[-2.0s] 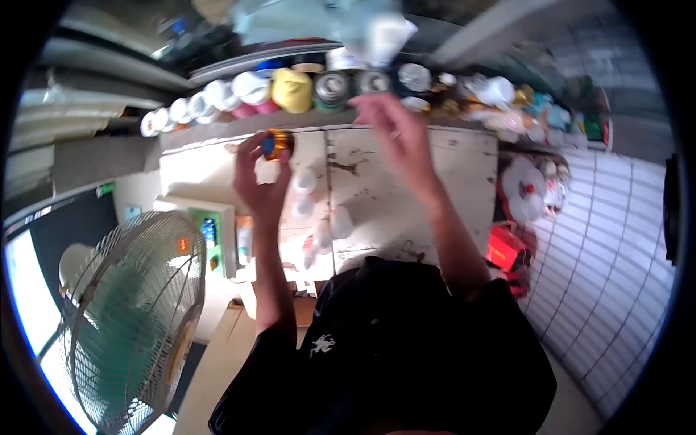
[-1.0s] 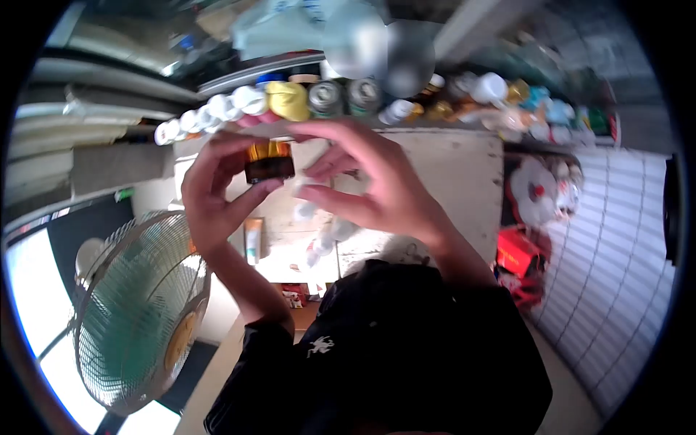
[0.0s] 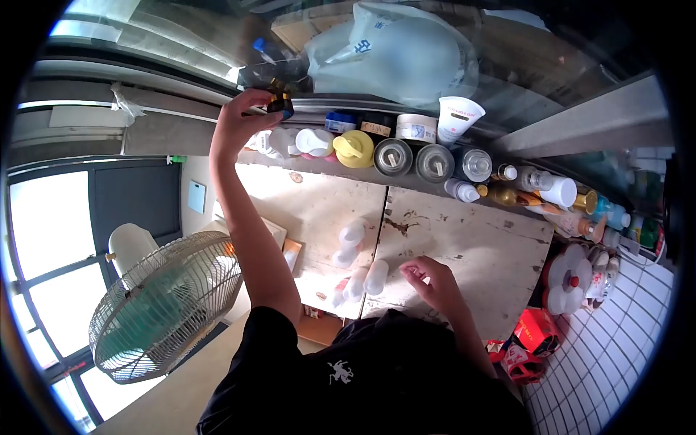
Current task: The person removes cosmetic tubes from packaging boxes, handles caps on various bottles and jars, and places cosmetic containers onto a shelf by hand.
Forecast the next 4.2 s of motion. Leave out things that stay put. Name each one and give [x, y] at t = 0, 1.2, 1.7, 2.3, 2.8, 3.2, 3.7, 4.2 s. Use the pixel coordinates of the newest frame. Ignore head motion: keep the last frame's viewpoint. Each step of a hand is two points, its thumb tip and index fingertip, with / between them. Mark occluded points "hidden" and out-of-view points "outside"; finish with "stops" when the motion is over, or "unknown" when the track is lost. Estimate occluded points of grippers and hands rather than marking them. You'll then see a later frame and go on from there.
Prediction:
amber jar with gold lid: [280, 104] [261, 97] [251, 103] [251, 120] [261, 112] [262, 110] [275, 112] [281, 115]
yellow and white jar: hidden [565, 238] [439, 190] [295, 121] stops
left hand: [278, 118]/[272, 95] [260, 111]/[248, 93] [258, 114]/[239, 102] [258, 130]/[239, 120] [266, 122]/[252, 107] [264, 119]/[251, 102] [270, 125]/[268, 103] [270, 126]/[275, 104]
right hand: [405, 273]/[404, 269] [554, 239]/[574, 239] [484, 204]/[435, 169] [289, 111]/[301, 96] [292, 117]/[294, 113] [283, 107]/[300, 112] [297, 163]/[311, 143] [308, 178]/[313, 150]

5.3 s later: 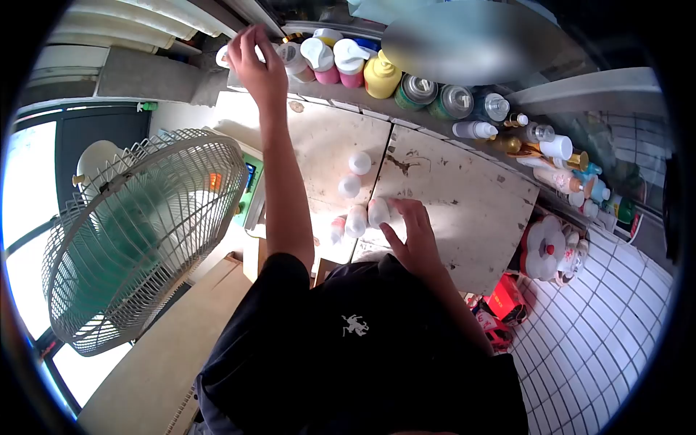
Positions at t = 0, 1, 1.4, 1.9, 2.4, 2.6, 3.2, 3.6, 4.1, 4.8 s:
white bottle with frosted cap: [349, 186] [349, 186] [349, 186] [333, 168] [330, 160] [330, 159] [322, 137] [331, 96] [331, 85] [332, 88]
white and pink bottle with frosted cap: [378, 212] [379, 215] [392, 177] [378, 162] [376, 167] [384, 162] [355, 93] stops
left hand: [262, 34]/[263, 26] [309, 100]/[285, 90] [339, 199]/[345, 160] [347, 178]/[346, 153] [351, 176]/[346, 151] [349, 175]/[342, 147] [342, 148]/[324, 128] [343, 110]/[323, 87] [344, 101]/[320, 82] [323, 245]/[331, 223]
right hand: [385, 227]/[392, 201] [378, 228]/[379, 202] [384, 189]/[396, 168] [360, 178]/[366, 155] [358, 177]/[368, 158] [366, 171]/[380, 151] [348, 109]/[364, 113] [352, 111]/[367, 115] [352, 109]/[362, 112] [347, 184]/[353, 152]

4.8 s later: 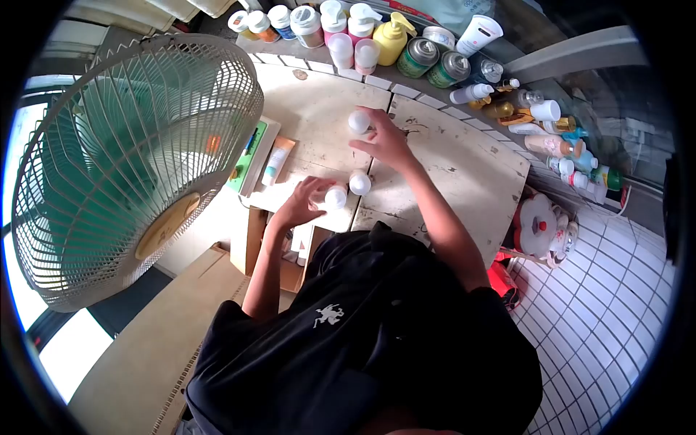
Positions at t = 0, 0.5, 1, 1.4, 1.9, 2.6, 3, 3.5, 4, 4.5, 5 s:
white bottle with frosted cap: [360, 123] [367, 128] [364, 127] [359, 110] [270, 50] [283, 39] [286, 40] [286, 40] [286, 40] hidden hidden
white bottle with frosted cap: [360, 183] [360, 183] [360, 183] [360, 183] [360, 183] [358, 179] [371, 120] [256, 56] [261, 40] hidden hidden
white and pink bottle with frosted cap: [332, 198] [301, 101] [315, 47] stops
left hand: [323, 210]/[333, 185] [320, 105]/[294, 95] [326, 60]/[305, 44] [352, 131]/[349, 110] [291, 59]/[270, 54] [302, 48]/[278, 38] [325, 103]/[317, 77] [276, 63]/[251, 62] [279, 52]/[255, 42] [324, 202]/[334, 195] [329, 292]/[332, 301]
right hand: [352, 141]/[358, 111] [355, 138]/[365, 118] [353, 137]/[366, 118] [342, 119]/[353, 119] [393, 151]/[373, 150] [354, 192]/[359, 169] [357, 132]/[376, 123] [337, 162]/[340, 145] [385, 198]/[386, 192] [365, 242]/[382, 241] [314, 217]/[297, 213]

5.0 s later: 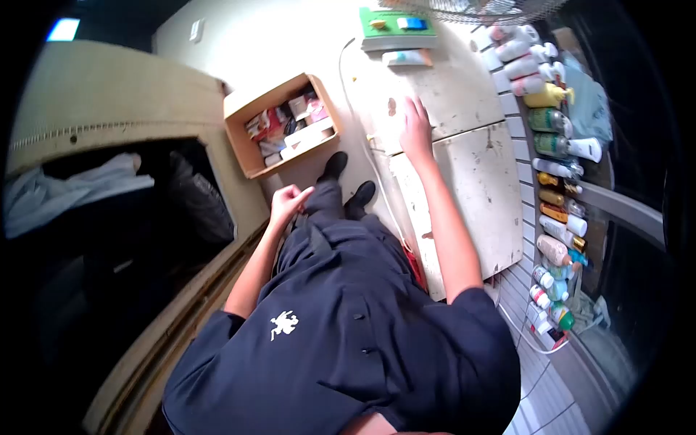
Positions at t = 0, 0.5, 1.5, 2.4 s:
peach and white cosmetic tube: [408, 58] [408, 58] [508, 253] [547, 265]
left hand: [311, 189]/[302, 201] [266, 199]/[264, 203] [350, 161]/[348, 164] [342, 169]/[333, 175]
right hand: [401, 113]/[397, 95] [409, 95]/[414, 87] [514, 267]/[520, 264] [553, 271]/[564, 271]

